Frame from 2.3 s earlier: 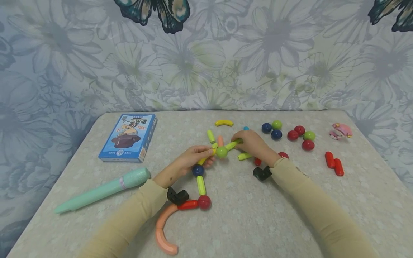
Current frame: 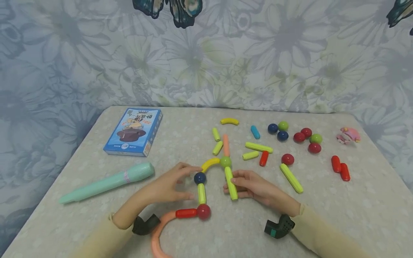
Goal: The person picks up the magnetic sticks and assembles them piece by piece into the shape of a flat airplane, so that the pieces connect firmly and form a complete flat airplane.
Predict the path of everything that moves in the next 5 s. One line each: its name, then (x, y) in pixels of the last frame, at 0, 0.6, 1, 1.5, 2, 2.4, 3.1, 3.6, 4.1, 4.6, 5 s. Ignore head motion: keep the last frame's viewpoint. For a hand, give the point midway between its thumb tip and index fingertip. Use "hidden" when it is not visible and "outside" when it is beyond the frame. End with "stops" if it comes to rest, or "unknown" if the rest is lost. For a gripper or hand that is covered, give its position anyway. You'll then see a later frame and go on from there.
red magnetic ball: (288, 159) (288, 159) (288, 159) (288, 159) (288, 159) (287, 157) (238, 211) (236, 209) stops
left hand: (194, 183) (199, 211) (199, 212) (200, 210) (201, 209) (200, 210) (200, 209) (201, 209) (209, 183) (224, 171) (225, 168)
right hand: (223, 178) (225, 182) (224, 188) (227, 190) (279, 148) (279, 155) (231, 210) stops

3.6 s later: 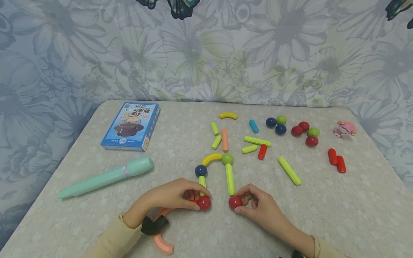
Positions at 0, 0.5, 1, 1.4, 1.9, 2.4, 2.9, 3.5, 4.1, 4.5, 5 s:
short lime-green stick: (249, 149) (249, 149) (249, 149) (249, 149) (249, 149) (249, 149) (249, 149) (249, 149) (230, 171) (219, 195) (221, 199)
left hand: (200, 203) (209, 177) (223, 166) (224, 162) (196, 185) (199, 202) stops
right hand: (230, 203) (231, 202) (231, 202) (232, 201) (231, 202) (231, 200) (229, 198) (246, 147) (225, 171) (213, 197) (216, 200)

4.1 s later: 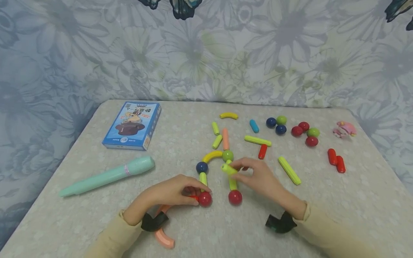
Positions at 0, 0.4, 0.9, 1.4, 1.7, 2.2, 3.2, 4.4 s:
magnetic stick and ball assembly: (203, 181) (203, 181) (204, 182) (204, 181) (203, 182) (204, 182) (210, 173) (214, 169)
long lime-green stick: (232, 178) (232, 178) (232, 178) (232, 178) (232, 178) (232, 178) (238, 168) (243, 160)
red magnetic ball: (235, 197) (235, 197) (235, 197) (235, 197) (235, 197) (235, 197) (244, 189) (250, 179)
short lime-green stick: (230, 171) (220, 194) (222, 198) (222, 198) (222, 199) (222, 199) (227, 190) (236, 181)
straight peach stick: (225, 140) (225, 140) (225, 140) (225, 140) (225, 140) (226, 141) (228, 135) (229, 130)
left hand: (200, 198) (199, 198) (199, 198) (200, 198) (200, 198) (200, 199) (205, 190) (178, 222)
right hand: (226, 170) (214, 196) (216, 200) (217, 199) (228, 160) (217, 132) (222, 127) (268, 154)

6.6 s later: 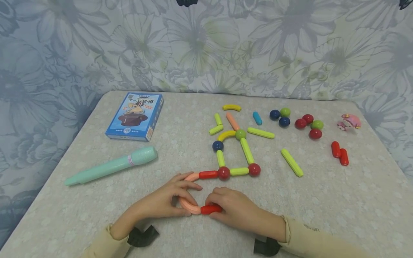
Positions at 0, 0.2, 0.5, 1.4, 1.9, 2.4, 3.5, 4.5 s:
short red stick: (211, 209) (211, 209) (217, 201) (211, 207) (210, 211) stops
left hand: (189, 210) (190, 210) (189, 210) (189, 210) (193, 213) stops
right hand: (203, 212) (202, 212) (207, 205) (205, 208) (212, 210) (213, 209) (284, 121) (305, 134)

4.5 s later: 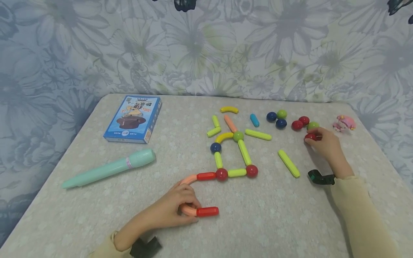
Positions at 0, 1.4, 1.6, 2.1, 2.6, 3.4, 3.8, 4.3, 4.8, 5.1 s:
red magnetic ball: (311, 137) (225, 208) (225, 208) (225, 209) (225, 209) (224, 212) stops
left hand: (194, 216) (197, 214) (203, 212) (207, 213) stops
right hand: (301, 136) (218, 206) (218, 205) (220, 205) (238, 188) (292, 117) (293, 124) (286, 115) (279, 124) (266, 117)

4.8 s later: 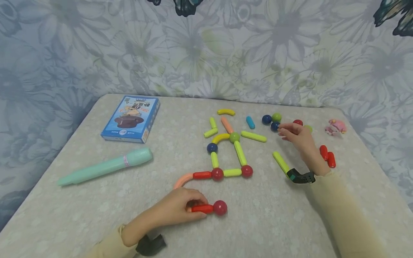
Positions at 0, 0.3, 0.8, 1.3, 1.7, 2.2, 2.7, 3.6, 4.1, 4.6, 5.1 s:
light blue stick: (250, 123) (250, 123) (250, 123) (252, 121) (248, 190) (231, 227) (229, 225) (229, 223) (227, 222) stops
left hand: (202, 212) (203, 213) (202, 212) (203, 211) (203, 210) (203, 209) (204, 208) (216, 204) stops
right hand: (275, 126) (262, 119) (243, 118) (246, 122) (241, 181) (224, 218) (222, 217) (230, 223) (229, 219) unknown

